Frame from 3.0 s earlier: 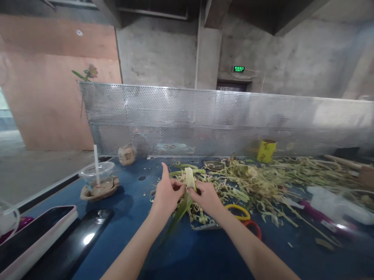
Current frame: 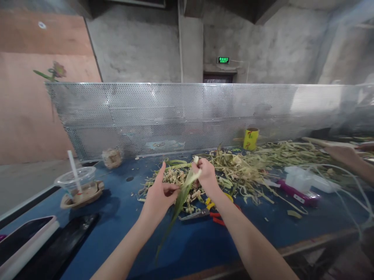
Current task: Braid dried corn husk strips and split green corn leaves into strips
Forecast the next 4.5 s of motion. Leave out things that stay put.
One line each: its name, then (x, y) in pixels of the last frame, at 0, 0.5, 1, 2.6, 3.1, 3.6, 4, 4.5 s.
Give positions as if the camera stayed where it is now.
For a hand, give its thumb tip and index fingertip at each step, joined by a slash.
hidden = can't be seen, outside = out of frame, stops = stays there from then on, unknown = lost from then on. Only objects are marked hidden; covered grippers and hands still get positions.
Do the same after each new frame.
green corn leaf, split into a bunch of strips: (183, 192) (202, 192) (212, 194) (169, 208) (210, 197) (263, 181) (178, 206) (168, 211)
narrow green leaf strip: hidden hidden (126, 196) (138, 252) hidden hidden hidden hidden
narrow green leaf strip with pale end: hidden hidden hidden hidden (142, 171) (139, 167) (120, 198) (120, 198)
left hand: (178, 189)/(162, 162) (154, 255)/(160, 229) (129, 209)/(119, 189) (169, 185)/(151, 167) (139, 175)/(115, 165) (137, 172)/(131, 156) (168, 184)/(155, 161) (168, 187)/(152, 163)
right hand: (193, 163)/(198, 167) (213, 154)/(213, 159) (203, 157)/(202, 163) (173, 185)/(182, 192) unknown

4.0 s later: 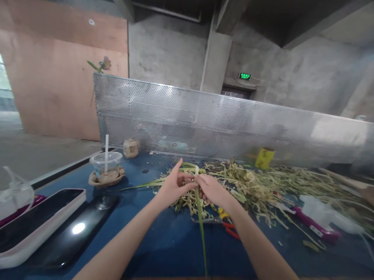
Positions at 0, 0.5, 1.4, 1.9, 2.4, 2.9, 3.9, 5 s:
green corn leaf, split into a bunch of strips: (199, 206) (188, 209) (190, 205) (199, 210) (190, 204) (191, 205) (295, 235) (242, 192)
left hand: (193, 183)/(181, 159) (191, 186)/(178, 161) (188, 179)/(172, 157) (184, 178)/(179, 157) (189, 179)/(174, 154) (190, 186)/(180, 162) (167, 164)/(162, 153) (162, 179)/(162, 165)
right hand: (196, 176)/(198, 187) (194, 186)/(199, 193) (197, 182)/(202, 191) (194, 174)/(192, 179) (192, 187)/(189, 194) (195, 188)/(197, 197) (292, 207)/(291, 222) (238, 182)/(238, 187)

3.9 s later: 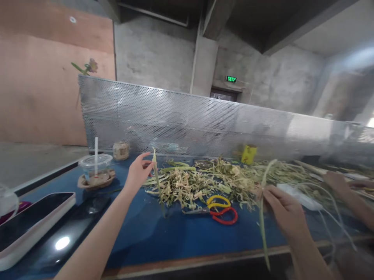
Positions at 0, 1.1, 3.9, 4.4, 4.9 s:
green corn leaf, split into a bunch of strips: (261, 210) (227, 184) (182, 193) (187, 182) (150, 180)
left hand: (158, 163)/(152, 153) (154, 178)/(154, 166) (180, 178)/(186, 177) (187, 191)/(181, 175) (160, 200)/(140, 171)
right hand: (259, 189)/(260, 201) (223, 175)/(223, 180) (185, 192)/(189, 191) (191, 189)/(196, 192) (230, 214)/(220, 205)

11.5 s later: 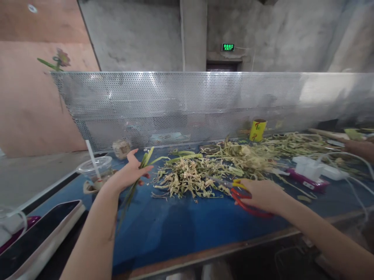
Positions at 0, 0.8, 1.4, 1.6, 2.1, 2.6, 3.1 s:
green corn leaf, split into a bunch of strips: (139, 173) (193, 157) (191, 165) (193, 168) (198, 167) (200, 165) (195, 169)
left hand: (156, 170)/(140, 148) (188, 165)/(180, 151) (187, 168)/(177, 153) (191, 170)/(177, 153) (192, 175)/(177, 158) (196, 178)/(181, 162) (197, 175)/(186, 164)
right hand: (238, 198)/(243, 192) (195, 143)/(185, 144) (196, 154)/(188, 154) (190, 160)/(181, 164) (195, 158)/(189, 156) (198, 154)/(196, 154) (193, 157)/(187, 156)

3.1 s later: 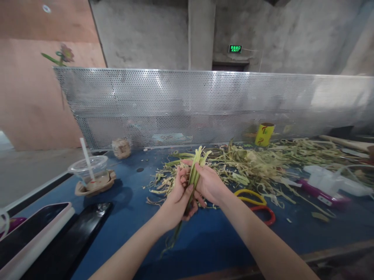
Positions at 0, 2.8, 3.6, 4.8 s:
green corn leaf, split into a bunch of strips: (194, 176) hidden (196, 134) (165, 123)
right hand: (193, 162)/(186, 161) (157, 214)/(156, 200) (197, 188)/(188, 188) (200, 170)/(198, 179)

